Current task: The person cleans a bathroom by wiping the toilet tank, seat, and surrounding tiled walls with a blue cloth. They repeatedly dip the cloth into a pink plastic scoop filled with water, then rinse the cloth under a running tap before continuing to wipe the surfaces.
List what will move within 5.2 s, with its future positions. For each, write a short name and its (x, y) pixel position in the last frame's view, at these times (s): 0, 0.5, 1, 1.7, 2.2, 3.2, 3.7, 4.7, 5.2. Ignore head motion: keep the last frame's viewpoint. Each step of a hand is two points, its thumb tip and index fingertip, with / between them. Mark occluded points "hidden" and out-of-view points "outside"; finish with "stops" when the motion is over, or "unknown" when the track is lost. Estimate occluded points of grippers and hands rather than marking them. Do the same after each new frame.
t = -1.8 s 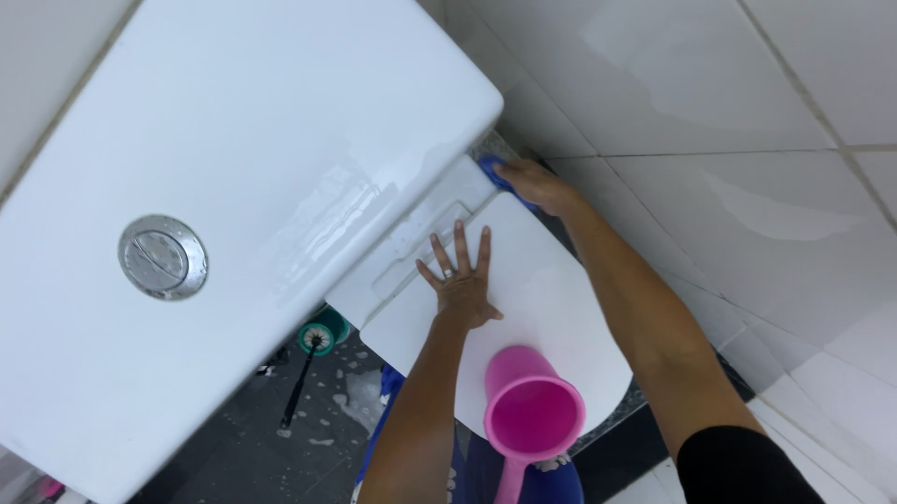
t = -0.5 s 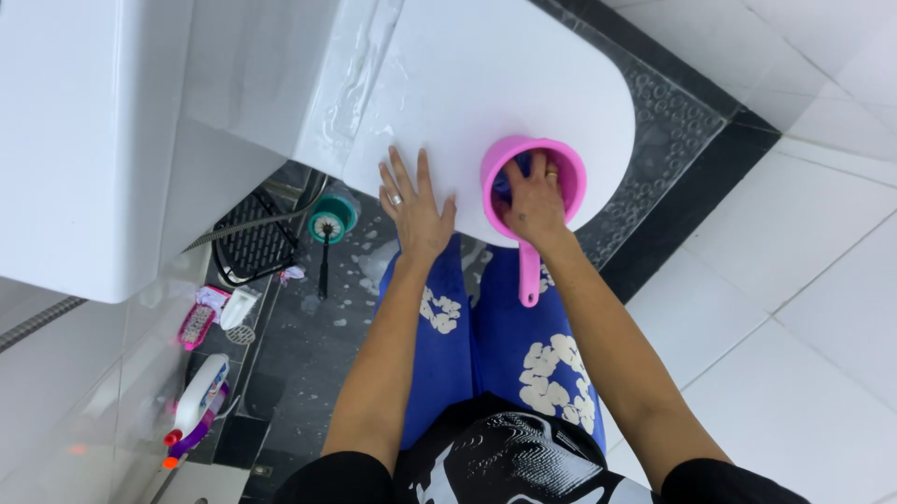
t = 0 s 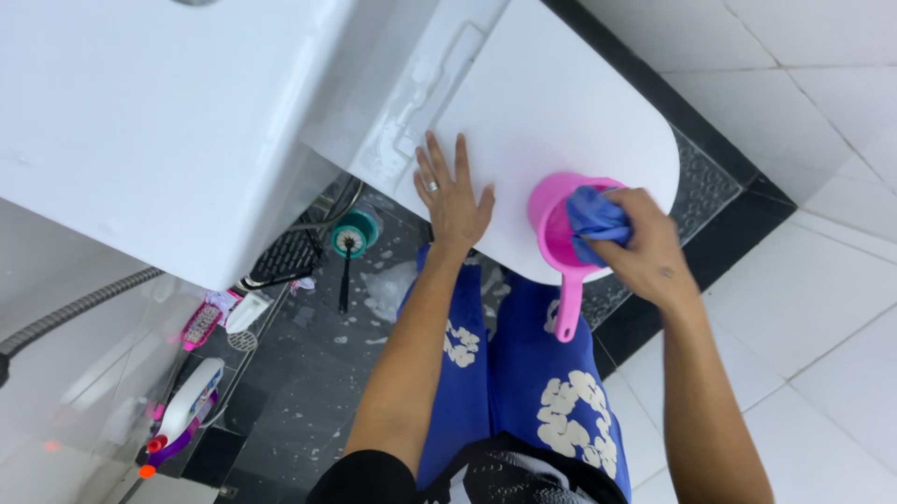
blue cloth: (596, 221) (473, 125) (616, 76) (490, 110) (409, 132) (562, 206) (565, 243) outside outside
left hand: (490, 189)/(455, 135) (504, 177)/(432, 120) (509, 174)/(433, 119) (457, 221)/(400, 191) (350, 202)/(386, 182) (548, 277)/(552, 260) (495, 284)/(501, 242) (280, 100)/outside (281, 99)/outside
right hand: (580, 236)/(590, 204) (490, 154)/(457, 110) (618, 84)/(630, 58) (426, 92)/(428, 48) (375, 185)/(382, 151) (555, 232)/(559, 195) (561, 254)/(575, 238) outside outside

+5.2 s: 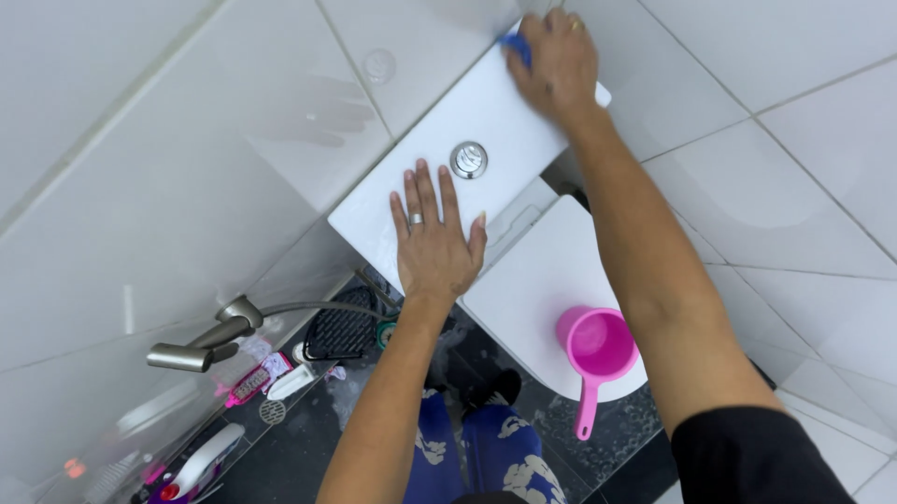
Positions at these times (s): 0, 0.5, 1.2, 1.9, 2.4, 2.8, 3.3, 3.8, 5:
blue cloth: (517, 48) (507, 136) (499, 209) (593, 332) (588, 339) (624, 372) (569, 292) (546, 163) (568, 146)
left hand: (479, 219)/(438, 170) (478, 214)/(437, 165) (480, 223)/(440, 173) (587, 370)/(590, 355) (584, 367)/(591, 343) (619, 386)/(626, 355) (544, 314)/(551, 263) (499, 211)/(522, 161) (487, 205)/(516, 154)

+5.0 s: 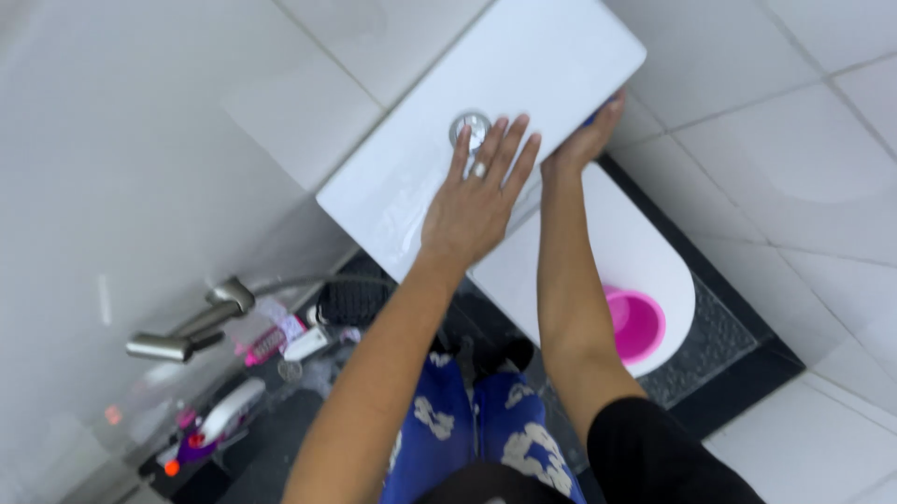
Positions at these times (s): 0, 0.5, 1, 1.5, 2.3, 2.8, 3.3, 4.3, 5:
blue cloth: (594, 115) (546, 153) (576, 254) (602, 339) (607, 325) hidden hidden (511, 307) (662, 435)
left hand: (495, 188)/(529, 131) (516, 187)/(527, 127) (504, 180)/(527, 129) unknown
right hand: (608, 104)/(610, 83) (549, 152)/(546, 139) (394, 266)/(385, 254) (596, 332)/(599, 316) (616, 313)/(621, 301) (387, 225)/(397, 224) (393, 212)/(382, 197) (533, 340)/(536, 334) (667, 436)/(666, 428)

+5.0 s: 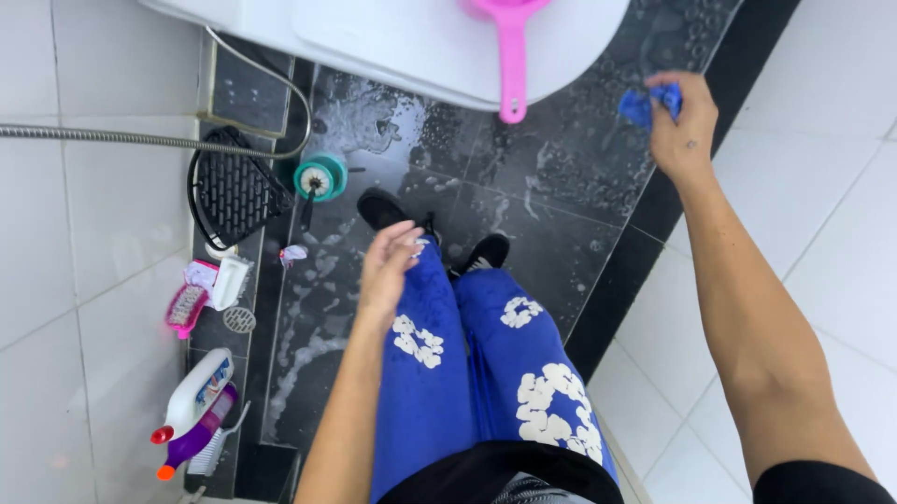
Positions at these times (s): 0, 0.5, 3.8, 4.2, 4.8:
blue cloth: (649, 104) outside (450, 88) (565, 89) outside
left hand: (407, 242)/(411, 224) (485, 218)/(489, 201) (404, 142)/(411, 142) (552, 134)/(562, 126) (556, 101)/(592, 67)
right hand: (656, 100)/(650, 87) outside (470, 101)/(470, 97) (543, 101)/(561, 82) outside

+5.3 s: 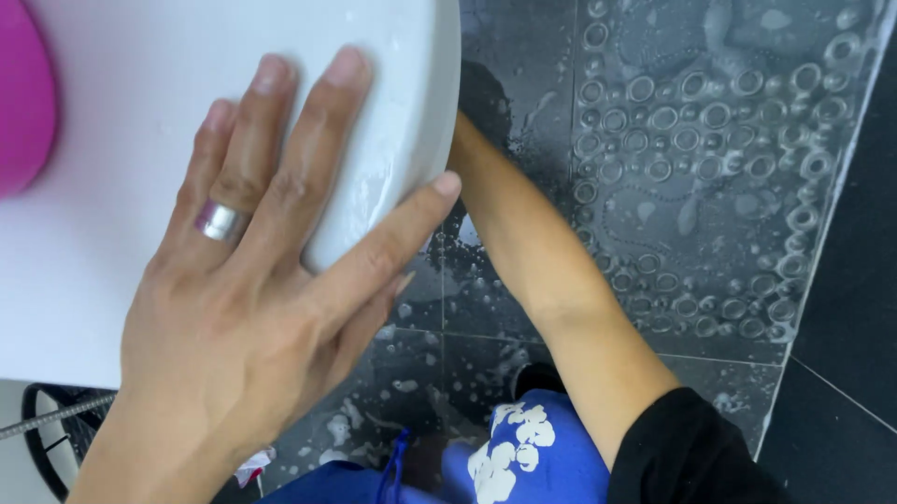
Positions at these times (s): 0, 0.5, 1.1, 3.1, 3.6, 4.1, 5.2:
blue cloth: hidden hidden outside hidden hidden (393, 242) hidden
left hand: (405, 286)/(453, 196) (393, 414)/(400, 423) (230, 484)/(199, 446) unknown
right hand: (391, 77)/(399, 68) (425, 249)/(431, 215) outside unknown

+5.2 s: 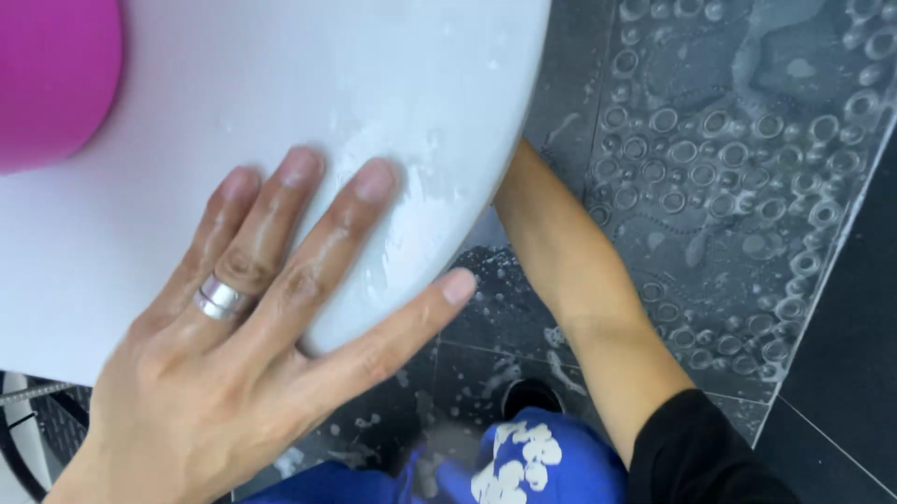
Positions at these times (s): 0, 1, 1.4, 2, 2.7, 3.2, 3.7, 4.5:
pink plastic scoop: (53, 77) (53, 77) (53, 77) outside hidden hidden hidden hidden
left hand: (354, 302)/(457, 283) outside outside outside unknown

